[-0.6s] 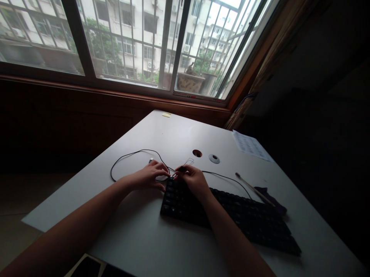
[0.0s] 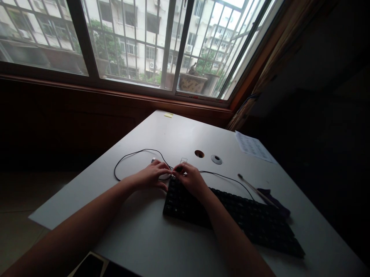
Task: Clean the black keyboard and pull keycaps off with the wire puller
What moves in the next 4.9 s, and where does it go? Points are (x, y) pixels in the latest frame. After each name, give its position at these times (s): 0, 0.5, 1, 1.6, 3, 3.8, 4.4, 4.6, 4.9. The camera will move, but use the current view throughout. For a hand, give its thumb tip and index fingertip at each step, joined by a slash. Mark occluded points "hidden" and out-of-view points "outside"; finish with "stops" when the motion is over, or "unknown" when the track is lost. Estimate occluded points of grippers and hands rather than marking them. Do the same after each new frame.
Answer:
wire keycap puller with black handle: (180, 169) (182, 171) (180, 171) (180, 171) (179, 172) (182, 171) (186, 168) (190, 168) (198, 173)
small black keycap: hidden hidden hidden hidden hidden hidden (174, 176) (176, 177) (182, 179)
left hand: (168, 191)/(174, 175) (166, 184)/(171, 169) (163, 180)/(171, 169) (166, 186)/(169, 173) (167, 219)/(172, 179) unknown
right hand: (174, 172)/(174, 173) (173, 175)/(174, 175) (171, 175)/(173, 176) (170, 175)/(173, 176) (170, 175)/(174, 176) (174, 173)/(177, 178) (176, 170)/(179, 175) (177, 170)/(181, 172) (186, 173)/(188, 176)

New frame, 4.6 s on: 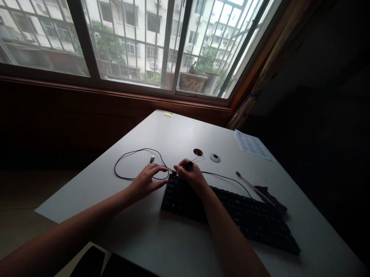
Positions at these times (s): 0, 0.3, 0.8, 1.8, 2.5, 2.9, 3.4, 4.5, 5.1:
wire keycap puller with black handle: (188, 165) (195, 170) (196, 178) (202, 175) (236, 191) (244, 189) (245, 189) (231, 186) (269, 191)
small black keycap: (174, 174) (180, 176) (181, 178) (177, 171) (174, 156) stops
left hand: (167, 182)/(169, 172) (179, 180)/(179, 178) (182, 180)/(178, 179) (176, 169)/(177, 165) (177, 158)/(177, 157) (173, 158)/(175, 155) (173, 153)/(173, 151) (168, 212)/(180, 183) (164, 209)/(176, 184)
right hand: (175, 167)/(179, 170) (183, 170)/(185, 173) (186, 178)/(186, 179) (191, 173)/(190, 178) (224, 187)/(224, 191) (234, 183)/(230, 189) (235, 183)/(231, 187) (223, 182)/(222, 183) (259, 183)/(256, 185)

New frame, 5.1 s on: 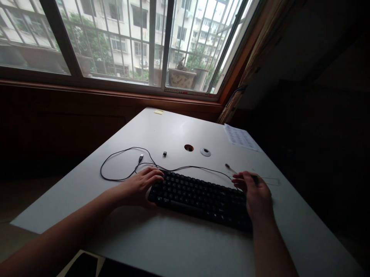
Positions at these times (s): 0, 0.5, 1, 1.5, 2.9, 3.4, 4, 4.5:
wire keycap puller with black handle: (253, 179) (263, 179) (262, 180) (225, 180) (176, 164) (172, 165) (171, 166) (174, 166)
left hand: (155, 207)/(165, 181) (153, 206)/(164, 182) (153, 178)/(156, 177) (152, 174)/(154, 175) (168, 172)/(167, 172) (167, 173)/(165, 173) stops
right hand: (244, 172)/(242, 175) (252, 174)/(255, 174) (267, 174)/(259, 177) (223, 175)/(219, 176) (169, 166)/(168, 167) (168, 167)/(167, 168) stops

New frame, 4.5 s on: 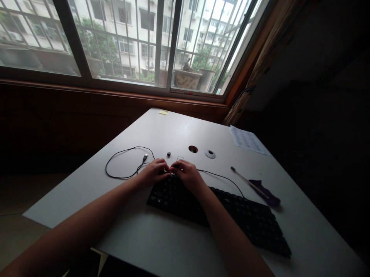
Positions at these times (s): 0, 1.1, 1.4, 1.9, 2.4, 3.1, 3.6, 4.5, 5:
left hand: (170, 174)/(167, 174) (170, 174)/(166, 175) (165, 174)/(167, 172) (165, 175)/(167, 173) (163, 190)/(169, 175) stops

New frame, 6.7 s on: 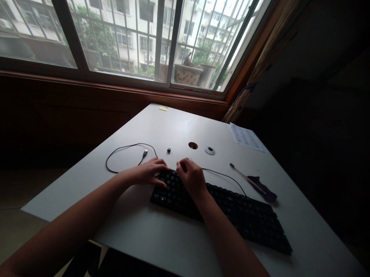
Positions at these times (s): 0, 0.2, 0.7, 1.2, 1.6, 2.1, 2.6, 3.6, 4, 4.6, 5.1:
wire keycap puller with black handle: (184, 165) (181, 169) (185, 170) (184, 172) (194, 165) (197, 163) (195, 163) (186, 165) (184, 164) stops
left hand: (164, 188)/(172, 172) (164, 188)/(172, 171) (164, 188)/(171, 172) (164, 188)/(172, 172) (165, 187)/(175, 168) (168, 185)/(177, 175) (169, 175)/(173, 170) (170, 168)/(169, 170) (170, 167)/(169, 170) (173, 170)/(171, 171) (174, 170)/(172, 171)
right hand: (179, 164)/(179, 167) (177, 167)/(177, 171) (175, 167)/(180, 174) (176, 169)/(180, 178) (187, 158)/(188, 168) (193, 156)/(190, 165) (194, 155)/(189, 163) (178, 166)/(177, 164) (177, 167)/(176, 162) (176, 168)/(177, 166) (173, 168)/(176, 167)

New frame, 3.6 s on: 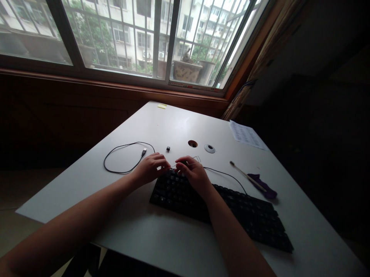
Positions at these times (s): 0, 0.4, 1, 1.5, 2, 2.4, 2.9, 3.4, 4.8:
left hand: (169, 167)/(169, 169) (169, 166)/(168, 169) (172, 168)/(171, 169) (173, 169)/(171, 170) (171, 169)/(171, 170) (172, 171)/(172, 171) (172, 170)/(171, 172) (171, 169)/(170, 171) (167, 195)/(177, 171)
right hand: (178, 165)/(177, 163) (177, 165)/(176, 161) (175, 167)/(177, 165) (173, 167)/(175, 166) (175, 165)/(177, 166) (176, 165)/(179, 167) (175, 167)/(179, 169) (170, 174)/(174, 173) (177, 171)/(177, 170)

